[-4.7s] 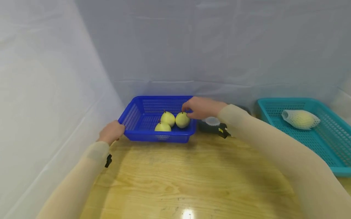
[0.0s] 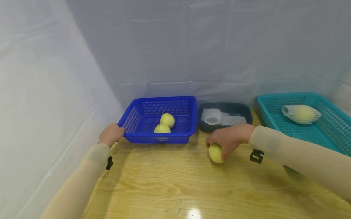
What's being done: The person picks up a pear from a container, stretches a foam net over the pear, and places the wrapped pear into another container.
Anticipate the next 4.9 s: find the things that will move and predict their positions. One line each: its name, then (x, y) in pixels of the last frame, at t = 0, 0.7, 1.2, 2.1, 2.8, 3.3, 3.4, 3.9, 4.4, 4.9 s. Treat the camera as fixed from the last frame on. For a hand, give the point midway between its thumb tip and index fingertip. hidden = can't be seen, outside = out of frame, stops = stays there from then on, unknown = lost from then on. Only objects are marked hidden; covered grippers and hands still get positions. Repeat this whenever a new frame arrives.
white foam net: (212, 116) (212, 116) (212, 116) (212, 116) (211, 115) (212, 109) (210, 110) (210, 120) (209, 133) (221, 142)

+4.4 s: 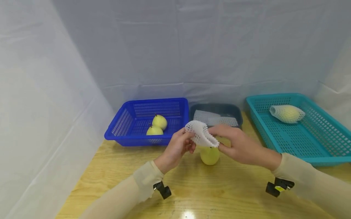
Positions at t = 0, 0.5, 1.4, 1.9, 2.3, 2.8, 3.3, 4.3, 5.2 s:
white foam net: (202, 134) (213, 143) (212, 145) (211, 149) (211, 152) stops
left hand: (191, 132) (199, 137) (195, 141) (195, 145) (193, 148) (193, 148) (193, 147) (203, 151) (206, 153)
right hand: (204, 137) (205, 129) (210, 133) (210, 137) (210, 142) (212, 146) (211, 148) (206, 151) (206, 150)

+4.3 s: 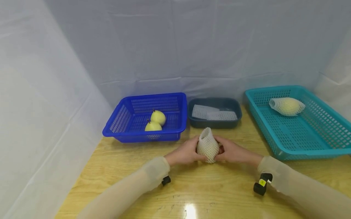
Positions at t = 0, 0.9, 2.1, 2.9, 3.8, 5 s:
yellow pear: (208, 149) (210, 148) (209, 143) (208, 139) (213, 140) (212, 139)
white foam net: (208, 147) (210, 148) (209, 142) (208, 138) (213, 137) (212, 137)
left hand: (202, 146) (205, 148) (200, 142) (203, 135) stops
right hand: (205, 146) (205, 145) (204, 140) (205, 136) (208, 133) (209, 133)

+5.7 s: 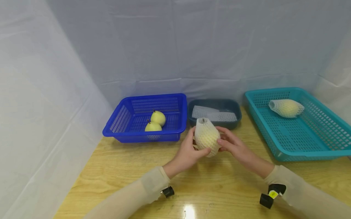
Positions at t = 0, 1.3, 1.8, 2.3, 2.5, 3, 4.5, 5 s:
yellow pear: (207, 139) (207, 141) (207, 143) (205, 144) (205, 144) (210, 148) (262, 104) (268, 99)
white foam net: (207, 137) (207, 141) (207, 144) (205, 144) (205, 145) (210, 148) (261, 105) (266, 99)
left hand: (200, 135) (202, 140) (201, 142) (203, 143) (202, 144) (203, 146) (242, 150) (260, 148)
right hand: (209, 133) (208, 139) (209, 138) (206, 140) (206, 141) (207, 141) (253, 103) (257, 99)

